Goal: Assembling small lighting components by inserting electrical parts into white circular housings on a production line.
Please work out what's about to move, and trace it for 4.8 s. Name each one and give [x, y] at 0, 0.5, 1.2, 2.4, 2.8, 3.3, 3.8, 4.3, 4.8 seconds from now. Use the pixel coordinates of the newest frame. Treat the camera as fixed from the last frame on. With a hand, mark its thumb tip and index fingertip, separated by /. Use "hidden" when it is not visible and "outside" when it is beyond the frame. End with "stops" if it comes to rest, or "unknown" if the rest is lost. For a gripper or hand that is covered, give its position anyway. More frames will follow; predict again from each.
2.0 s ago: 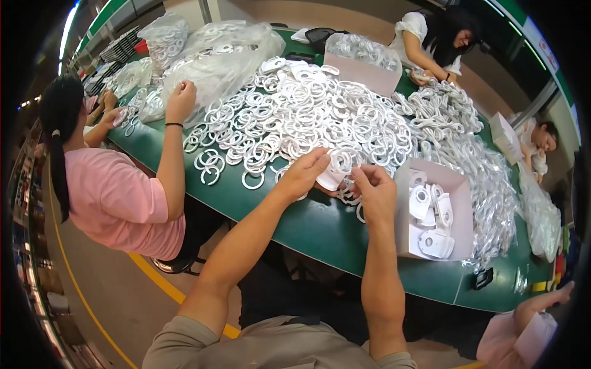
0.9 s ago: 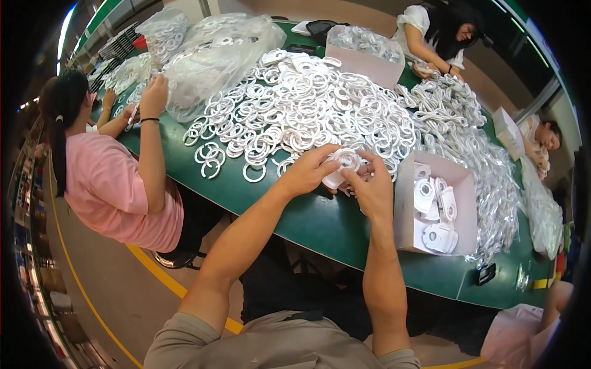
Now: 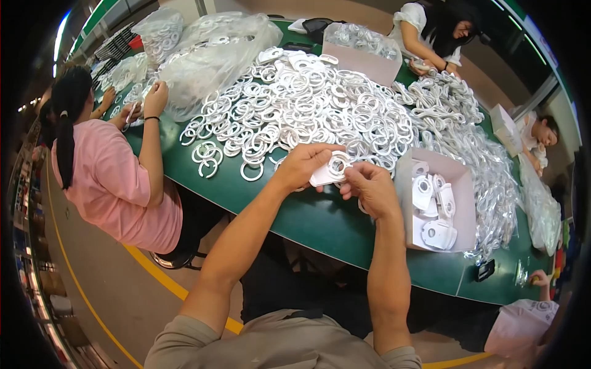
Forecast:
white plastic housing: hidden hidden hidden hidden [303, 64] [302, 67] [301, 61] [255, 119] [264, 117]
left hand: [332, 153]/[344, 151] [335, 174]/[338, 148] [335, 163]/[342, 160] [278, 129]/[300, 127] [310, 141]/[320, 136] [310, 135]/[318, 132] [282, 125]/[283, 119] [254, 119]/[246, 117] [266, 119]/[257, 112]
right hand: [348, 170]/[343, 172] [349, 168]/[349, 165] [349, 164]/[351, 174] [327, 65]/[329, 65] [303, 72]/[312, 63] [303, 77]/[311, 62] [303, 73]/[306, 50] [323, 146]/[323, 137] [320, 145]/[322, 133]

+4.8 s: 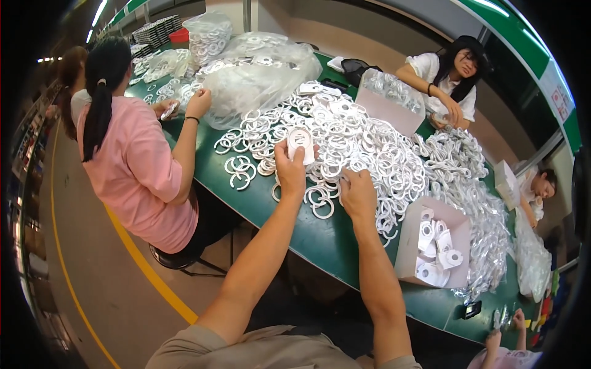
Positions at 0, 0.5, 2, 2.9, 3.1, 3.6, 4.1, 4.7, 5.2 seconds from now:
white plastic housing: [300, 146] [302, 147] [304, 147] [311, 152] [308, 151] [315, 152] [317, 155] [346, 183] [347, 185]
white plastic C-shaped ring: hidden hidden [301, 140] [308, 144] [305, 143] [313, 145] [317, 147] [351, 178] [353, 180]
left hand: [301, 148]/[294, 140] [303, 149]/[296, 140] [303, 146]/[302, 145] [304, 146]/[304, 143] [300, 145]/[301, 143] [309, 146]/[308, 143] [311, 148]/[312, 145] [338, 167]/[348, 169] [340, 169]/[349, 169]
right hand: [344, 181]/[347, 171] [332, 183]/[337, 174] [337, 186]/[338, 179] [349, 192]/[352, 189] [355, 181]/[359, 176] [323, 216]/[328, 211] [368, 181]/[370, 179] [367, 181]/[364, 182] [366, 183]/[364, 187]

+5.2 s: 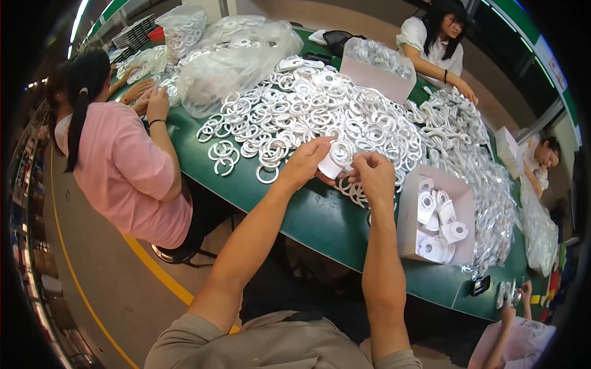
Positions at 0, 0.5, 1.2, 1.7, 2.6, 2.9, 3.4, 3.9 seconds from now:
white plastic housing: [336, 159] [338, 156] [331, 168] [322, 145] [425, 178] hidden hidden hidden
white plastic C-shaped ring: [342, 152] [342, 151] [336, 164] [329, 146] hidden hidden hidden hidden
left hand: [326, 142]/[337, 142] [335, 158]/[339, 140] [324, 159]/[341, 150] [322, 147]/[323, 128] [300, 130]/[326, 131] [305, 135]/[322, 139] [318, 138]/[329, 143] [290, 72]/[290, 72]
right hand: [356, 155]/[355, 159] [343, 161]/[355, 152] [351, 165]/[344, 166] [344, 159]/[344, 150] [429, 170]/[415, 164] [394, 141]/[380, 143] [351, 133]/[366, 132] [350, 140]/[359, 134]

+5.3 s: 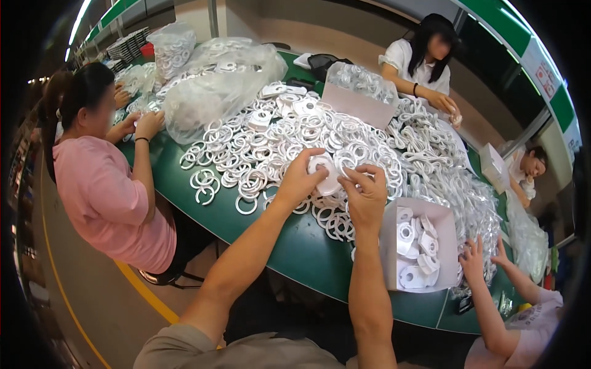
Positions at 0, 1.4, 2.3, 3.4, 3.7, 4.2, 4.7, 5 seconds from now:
white plastic housing: [324, 174] [322, 183] [317, 184] [334, 187] [333, 188] [336, 187] [336, 186] [329, 186]
white plastic C-shaped ring: [346, 166] [323, 173] hidden [340, 180] [338, 181] [340, 181] [339, 181] [334, 180]
left hand: [324, 168]/[325, 153] [318, 167]/[324, 165] [312, 166]/[323, 169] [325, 167]/[333, 173] [325, 168]/[333, 170] [333, 186]/[339, 175] [329, 188]/[339, 169] [324, 172]/[334, 161]
right hand: [343, 179]/[349, 168] [353, 175]/[349, 177] [330, 178]/[328, 168] [355, 178]/[353, 179] [352, 180]/[351, 183] [337, 192]/[343, 189] [335, 192]/[345, 189] [348, 183]/[340, 188]

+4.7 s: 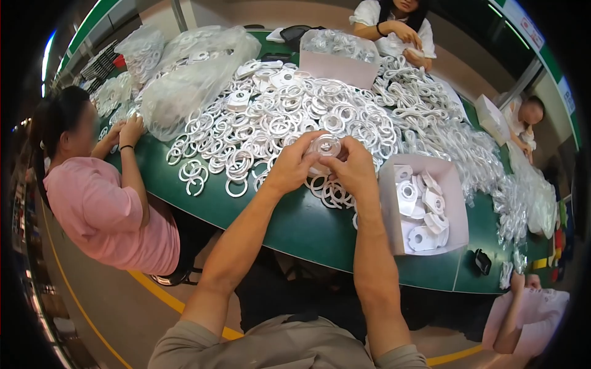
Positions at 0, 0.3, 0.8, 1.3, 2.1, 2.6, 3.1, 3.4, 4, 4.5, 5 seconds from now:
white plastic housing: [323, 151] [316, 152] [313, 145] [309, 145] [408, 189] hidden hidden hidden hidden hidden hidden
white plastic C-shaped ring: hidden hidden hidden hidden hidden [340, 120] [329, 128] [347, 136] [336, 138] [333, 130] [348, 138]
left hand: [316, 154]/[324, 134] [308, 139]/[317, 126] [314, 148]/[314, 131] [310, 150]/[309, 133] [266, 130]/[286, 118] [258, 126]/[273, 120] [234, 86]/[232, 87] [243, 101]/[234, 96] [306, 132]/[313, 137] [296, 280]/[304, 273] [304, 262]/[307, 251]
right hand: [323, 158]/[333, 153] [334, 146]/[328, 153] [332, 146]/[326, 152] [324, 149]/[325, 133] [423, 168]/[411, 179] [343, 112]/[347, 104] [335, 122]/[342, 121] [346, 132]/[350, 128] [344, 134]/[340, 132] [339, 127]/[346, 128] [346, 135]/[350, 136]

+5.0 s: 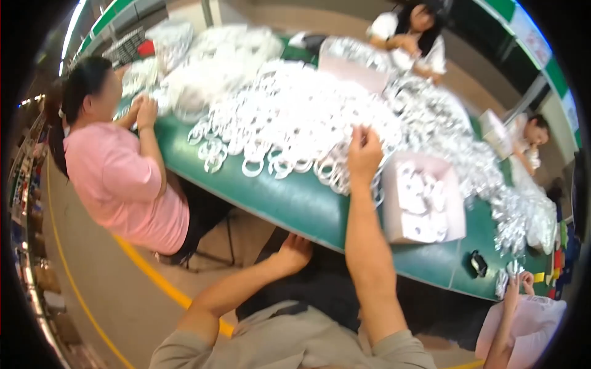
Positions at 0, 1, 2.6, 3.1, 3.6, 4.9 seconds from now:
white plastic housing: hidden [344, 146] [315, 122] [318, 127] [324, 134] [344, 149]
white plastic C-shaped ring: [358, 132] [345, 135] [310, 110] [315, 114] [327, 123] [347, 138]
small metal pin: hidden hidden hidden [362, 125] [340, 133] [358, 146]
left hand: [307, 251]/[311, 240] [341, 140]/[343, 129] [301, 108]/[309, 109] [307, 111]/[315, 114] [316, 116]/[325, 123] [334, 126]/[343, 133]
right hand: [357, 129]/[360, 131] [354, 133]/[359, 127] [375, 122]/[381, 126] [361, 129]/[368, 129] [343, 136]/[347, 129] [364, 136]/[362, 138]

